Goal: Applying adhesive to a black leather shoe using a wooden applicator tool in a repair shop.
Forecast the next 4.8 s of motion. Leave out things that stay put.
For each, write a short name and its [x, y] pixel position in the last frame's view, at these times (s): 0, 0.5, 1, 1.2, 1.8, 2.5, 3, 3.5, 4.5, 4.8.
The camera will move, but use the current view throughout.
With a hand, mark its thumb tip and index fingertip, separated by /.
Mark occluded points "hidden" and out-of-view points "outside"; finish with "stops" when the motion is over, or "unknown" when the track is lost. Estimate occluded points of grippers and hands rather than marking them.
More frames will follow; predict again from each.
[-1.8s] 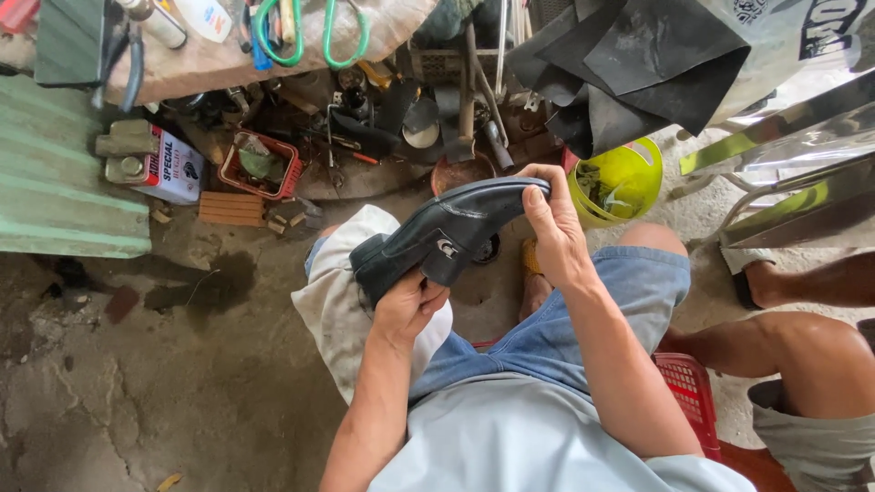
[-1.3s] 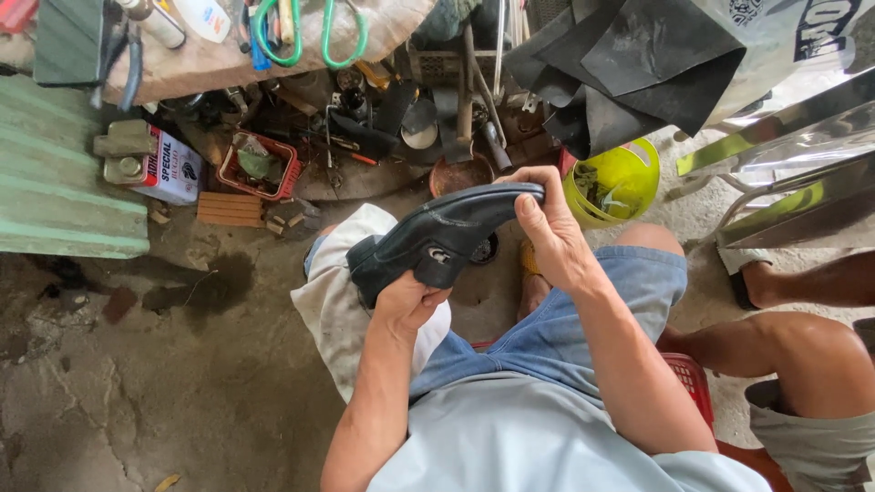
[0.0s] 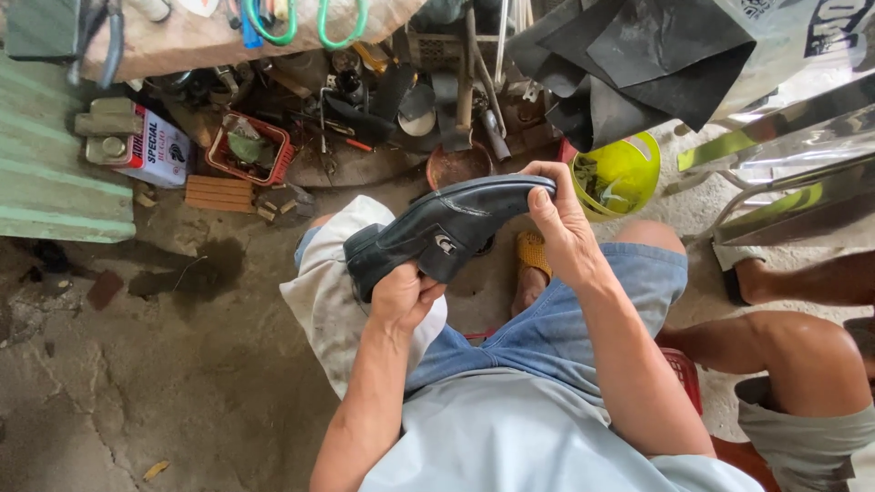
black leather loafer: [440, 230] [459, 232] [459, 237] [459, 233] [450, 234] [456, 230] [456, 227] [454, 234] [464, 239] [432, 259]
glue-coated applicator stick: hidden hidden hidden hidden hidden hidden hidden hidden [421, 291] [284, 226]
left hand: [433, 255]/[414, 269] [447, 254]/[438, 271] [427, 266]/[429, 279] [427, 259]/[426, 272] [439, 278]/[436, 293] [447, 272]/[447, 298] [434, 257]/[434, 262] [444, 258]/[437, 270] [394, 339]/[400, 307] [315, 301]/[317, 290]
right hand: [537, 190]/[521, 175] [543, 188]/[531, 178] [546, 196]/[530, 187] [551, 194]/[530, 183] [545, 192]/[519, 181] [547, 187]/[521, 180] [548, 183]/[521, 174] [553, 190]/[519, 184] [550, 191]/[514, 193] [506, 203]/[478, 209]

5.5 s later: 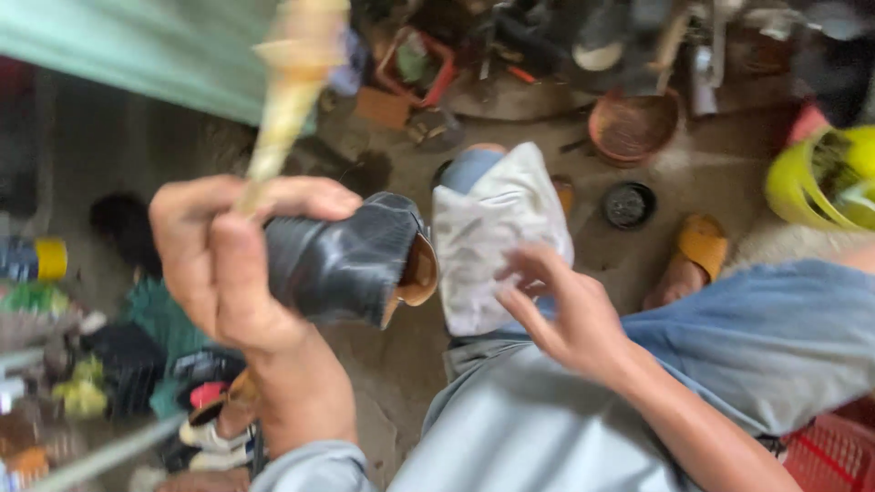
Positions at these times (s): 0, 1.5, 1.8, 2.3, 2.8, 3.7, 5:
black leather loafer: [349, 260] [361, 337] [351, 342] [274, 278] [306, 271] [325, 277] [494, 251]
glue-coated applicator stick: [284, 109] [387, 212] [400, 213] outside [24, 129] [94, 147] [355, 215]
left hand: [232, 218]/[252, 205] [322, 233]/[333, 237] [328, 232]/[345, 240] [3, 198]/[61, 183] [114, 203]/[136, 194] [165, 210]/[182, 204] [381, 295]/[379, 271]
right hand: [504, 293]/[507, 260] [423, 352]/[443, 364] [408, 361]/[437, 373] [398, 377]/[420, 234] [414, 317]/[445, 230] [440, 298]/[432, 271] [574, 141]/[498, 153]

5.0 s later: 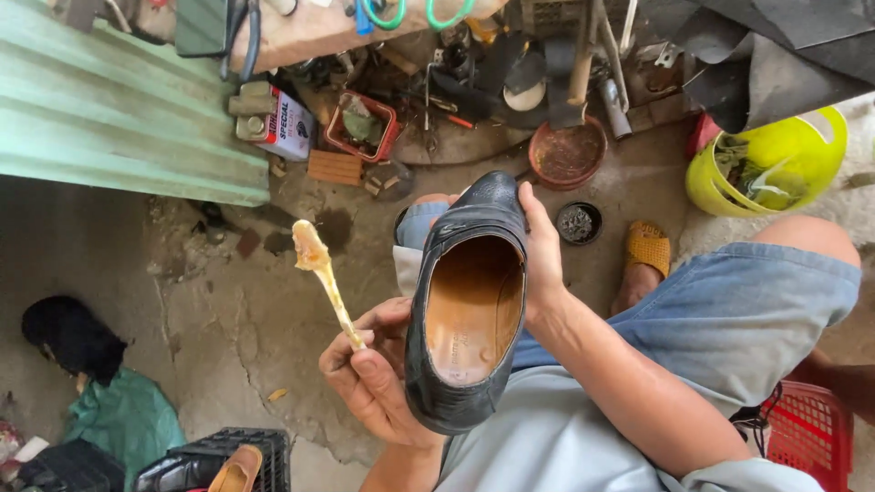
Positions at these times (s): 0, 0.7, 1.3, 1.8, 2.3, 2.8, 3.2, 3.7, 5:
black leather loafer: [469, 294] [506, 256] [536, 238] [556, 222] [587, 197] [619, 177] [623, 188] [615, 201] [606, 199]
glue-coated applicator stick: [331, 284] [329, 309] [479, 304] [453, 319] [503, 231] [531, 214] [516, 227] [503, 238] [511, 267]
left hand: [369, 359]/[363, 335] [304, 398]/[285, 365] [427, 361]/[443, 337] [398, 366]/[393, 345] [475, 266]/[494, 238] [526, 228]/[515, 233] [535, 222]/[515, 241] [494, 260]/[492, 286] [485, 301]/[478, 290]
right hand: [520, 181]/[455, 202] [594, 154]/[511, 168] [646, 156]/[560, 156] [662, 146]/[574, 144] [694, 155]/[589, 126] [774, 172]/[672, 102] [770, 196]/[690, 111] [768, 179]/[676, 118] [780, 162]/[664, 99]

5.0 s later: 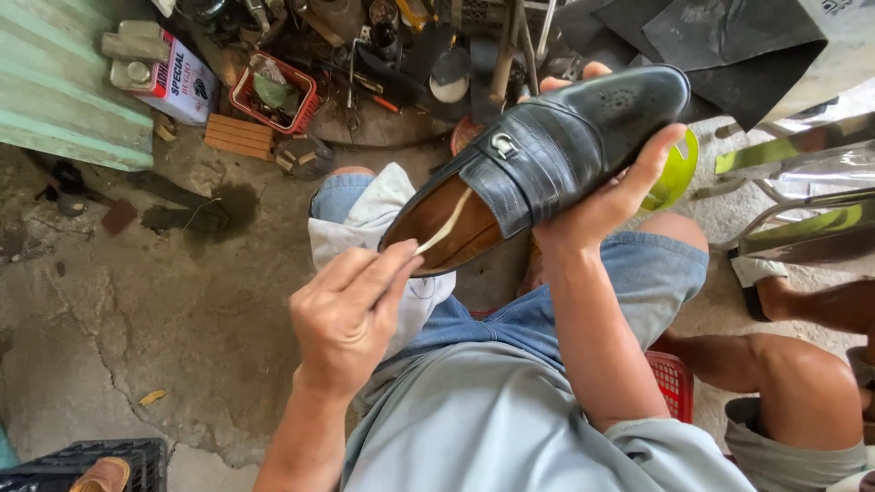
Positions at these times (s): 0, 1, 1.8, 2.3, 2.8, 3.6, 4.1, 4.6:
black leather loafer: [536, 164] [523, 163] [515, 180] [473, 212] [476, 222] stops
glue-coated applicator stick: [446, 225] [370, 239] [427, 236] [416, 260] hidden hidden hidden hidden
left hand: [417, 260]/[412, 246] [312, 306]/[296, 277] [387, 252]/[408, 257] [403, 256]/[421, 263] [452, 250]/[456, 264] [461, 257]/[457, 257] [465, 253]/[465, 259] [464, 252]/[451, 259]
right hand: [676, 135]/[589, 75] [631, 106]/[553, 89] [634, 159]/[566, 89] [558, 189]/[509, 144] [579, 176]/[545, 155] [591, 193]/[534, 227] [595, 181]/[537, 214] [606, 182]/[532, 217]

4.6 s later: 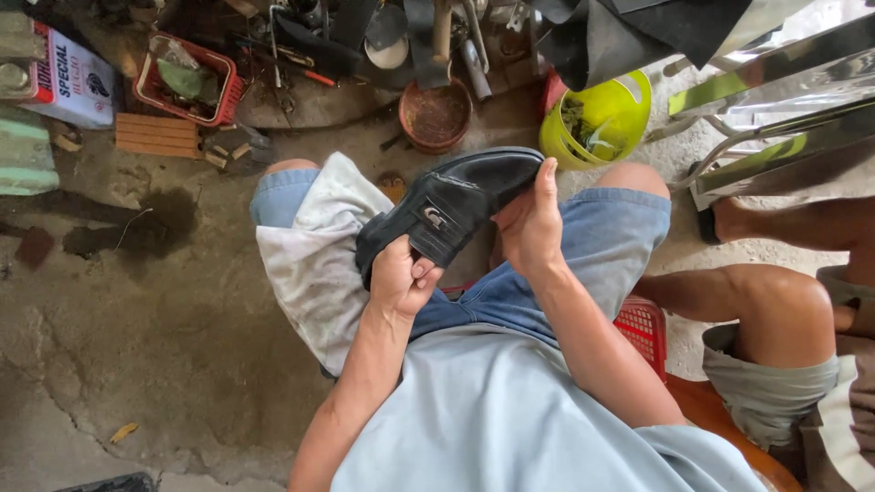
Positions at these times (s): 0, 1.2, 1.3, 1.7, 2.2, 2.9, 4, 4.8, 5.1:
left hand: [430, 238]/[417, 248] [425, 230]/[415, 243] [425, 232]/[416, 243] [427, 238]/[415, 250] [403, 255]/[417, 244] [427, 241]/[429, 255] [421, 245]/[427, 244] [429, 227]/[426, 239] [416, 230]/[428, 235]
right hand: [573, 149]/[498, 196] [566, 162]/[503, 179] [568, 164]/[507, 197] [572, 159]/[502, 187] [572, 170]/[507, 178] [574, 163]/[505, 195] [567, 158]/[501, 196] [572, 156]/[512, 202] [574, 153]/[511, 199]

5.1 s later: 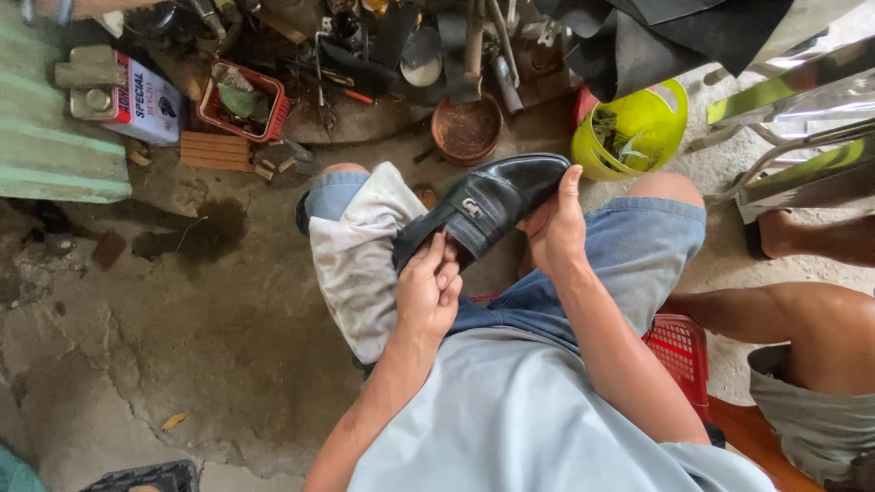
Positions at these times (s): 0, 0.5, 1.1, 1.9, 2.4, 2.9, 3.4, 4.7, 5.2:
black leather loafer: [477, 206] [483, 207] [299, 287] [306, 250] [325, 239] [313, 247] [289, 262] outside outside
glue-coated applicator stick: hidden [329, 265] outside [209, 123] [244, 108] [250, 100] outside [301, 164] [292, 157]
left hand: [441, 235]/[452, 239] [319, 318]/[328, 314] [75, 373]/[120, 335] [192, 201]/[219, 198] [222, 192]/[250, 184] [229, 197]/[251, 186] [18, 246]/[75, 243] [313, 206]/[331, 207] [304, 203]/[324, 202]
right hand: [593, 159]/[532, 204] [583, 158]/[544, 159] [395, 202]/[355, 228] [403, 266]/[381, 256] [414, 242]/[409, 246] [381, 283]/[370, 265] [450, 231]/[426, 177] outside outside

